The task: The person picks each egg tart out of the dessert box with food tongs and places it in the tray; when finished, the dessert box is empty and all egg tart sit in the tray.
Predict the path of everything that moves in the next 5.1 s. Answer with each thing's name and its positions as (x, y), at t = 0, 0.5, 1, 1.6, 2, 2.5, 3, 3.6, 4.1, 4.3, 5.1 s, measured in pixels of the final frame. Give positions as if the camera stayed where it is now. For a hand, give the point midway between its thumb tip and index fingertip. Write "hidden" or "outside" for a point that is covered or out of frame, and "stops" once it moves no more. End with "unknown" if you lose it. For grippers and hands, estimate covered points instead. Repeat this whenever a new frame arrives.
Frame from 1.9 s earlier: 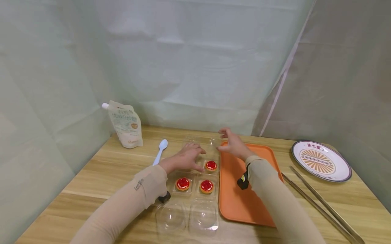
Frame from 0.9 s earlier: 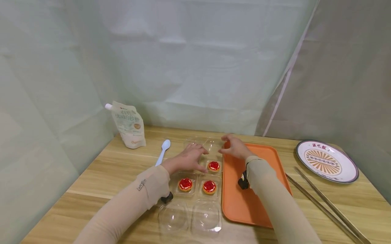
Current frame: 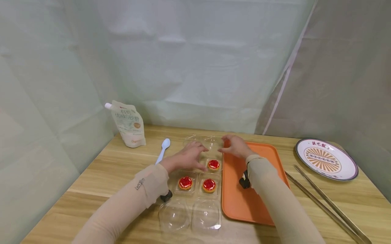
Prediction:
metal food tongs: (328, 203) (328, 203) (328, 203) (328, 203) (328, 203) (328, 203) (328, 203) (323, 199) (323, 199) (324, 199) (324, 188)
left hand: (202, 161) (200, 155) (198, 158) (195, 172) (193, 179) (195, 182) stops
right hand: (214, 144) (215, 141) (218, 140) (232, 155) (252, 172) (273, 186) (300, 189) (313, 197) (314, 198) (316, 198) (316, 191)

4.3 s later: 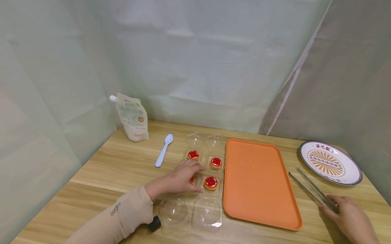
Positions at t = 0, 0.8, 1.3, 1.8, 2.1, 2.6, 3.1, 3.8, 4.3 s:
metal food tongs: (327, 202) (329, 192) (300, 184) (275, 182) (267, 182) (255, 184) (251, 183) (253, 184) (263, 182)
red-topped egg tart: (211, 183) (211, 183) (211, 183) (211, 183) (211, 183) (211, 183) (211, 183) (212, 181) (217, 177)
right hand: (318, 201) (318, 194) (290, 186) (264, 186) (257, 185) (244, 186) (241, 186) (242, 186) (250, 184)

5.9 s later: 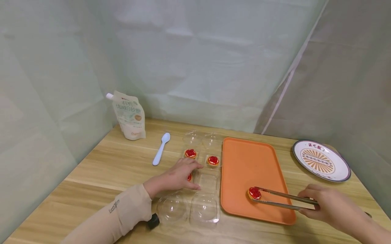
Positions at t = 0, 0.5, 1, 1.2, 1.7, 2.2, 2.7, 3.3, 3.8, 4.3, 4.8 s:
metal food tongs: (305, 204) (306, 204) (298, 189) (289, 182) (258, 173) (235, 175) (223, 176) (220, 176) (227, 175) (244, 175) (268, 183)
red-topped egg tart: (189, 178) (189, 178) (189, 178) (189, 178) (189, 178) (189, 178) (189, 178) (185, 179) (189, 175) (202, 173) (222, 178)
left hand: (195, 179) (195, 177) (186, 172) (181, 172) (176, 176) stops
right hand: (292, 208) (294, 207) (293, 193) (284, 187) (251, 176) (226, 178) (218, 181) (214, 181) (218, 180) (235, 180) (255, 188)

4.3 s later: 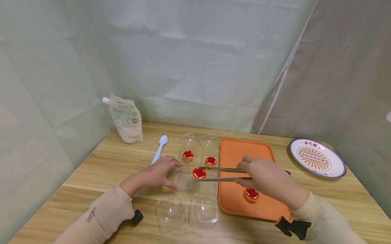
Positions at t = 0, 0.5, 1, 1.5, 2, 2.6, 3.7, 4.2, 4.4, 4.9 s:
metal food tongs: (241, 175) (265, 182) (278, 191) (282, 195) (283, 197) (275, 182) (254, 158) (248, 156) (245, 155) (244, 155)
red-topped egg tart: (199, 174) (219, 178) (232, 186) (234, 190) stops
left hand: (174, 178) (174, 178) (174, 178) (174, 178) (174, 176) (181, 162) (200, 158) stops
right hand: (232, 180) (252, 187) (265, 195) (268, 200) (272, 202) (268, 184) (243, 161) (241, 160) (239, 158) (237, 158)

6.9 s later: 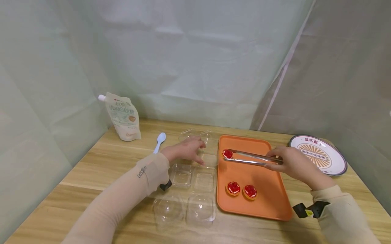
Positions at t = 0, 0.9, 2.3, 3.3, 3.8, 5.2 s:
metal food tongs: (268, 161) (290, 182) (259, 161) (224, 149) (216, 147) (234, 146)
red-topped egg tart: (228, 155) (246, 173) stops
red-topped egg tart: hidden hidden (186, 154) (186, 154) (186, 153) (198, 146)
left hand: (199, 156) (199, 156) (178, 148) (175, 151) stops
right hand: (261, 165) (279, 185) (252, 164) (215, 154) (208, 152) (224, 150)

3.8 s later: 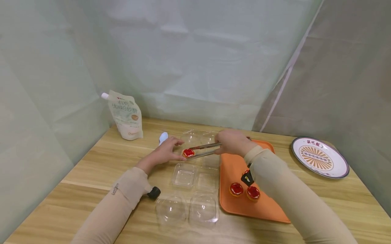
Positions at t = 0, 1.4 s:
metal food tongs: (219, 147) (238, 147)
red-topped egg tart: (189, 153) (201, 146)
right hand: (211, 152) (227, 151)

